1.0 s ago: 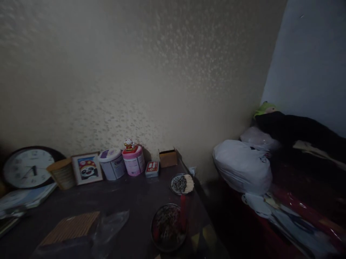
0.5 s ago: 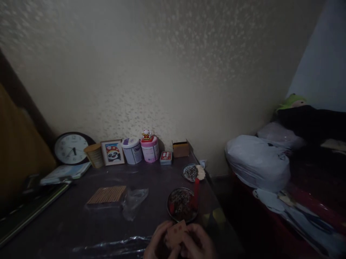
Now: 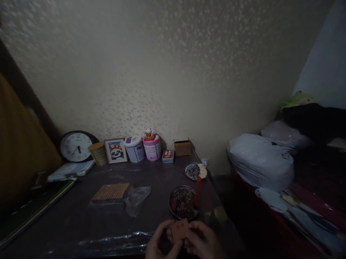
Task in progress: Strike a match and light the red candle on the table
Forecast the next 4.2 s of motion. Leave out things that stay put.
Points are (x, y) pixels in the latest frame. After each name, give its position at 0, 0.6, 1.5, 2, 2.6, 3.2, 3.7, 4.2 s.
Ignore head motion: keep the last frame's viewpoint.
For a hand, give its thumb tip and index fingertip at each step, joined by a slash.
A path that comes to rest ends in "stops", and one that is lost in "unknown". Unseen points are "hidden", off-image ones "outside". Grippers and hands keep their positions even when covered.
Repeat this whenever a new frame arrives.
small brown matchbox: (180, 230) (185, 228) (183, 226) (182, 227) (182, 236) (185, 239) (187, 242) (194, 245)
left hand: (180, 237)/(174, 223) (181, 238)/(175, 222) (169, 229)/(168, 214) (168, 229)/(168, 214) (185, 245)/(182, 226) (189, 250)/(184, 229) (191, 253)/(186, 232) (183, 250)/(182, 228)
right hand: (184, 228)/(186, 229) (188, 225)/(193, 222) (184, 235)/(186, 221) (184, 237)/(184, 226) (189, 234)/(182, 233) (191, 238)/(183, 236) (190, 237)/(185, 239) (202, 216)/(201, 221)

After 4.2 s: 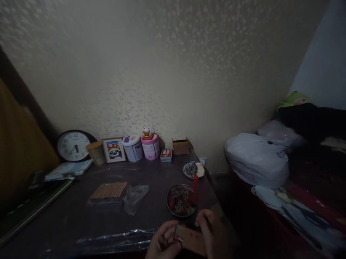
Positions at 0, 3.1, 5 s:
small brown matchbox: (191, 240) (170, 225) hidden
wooden matchstick: (208, 222) (192, 213) (189, 216)
left hand: (180, 245)/(179, 224) (170, 234)/(171, 218) unknown
right hand: (199, 212)/(197, 218) (192, 216)/(191, 220) (197, 220)/(190, 214)

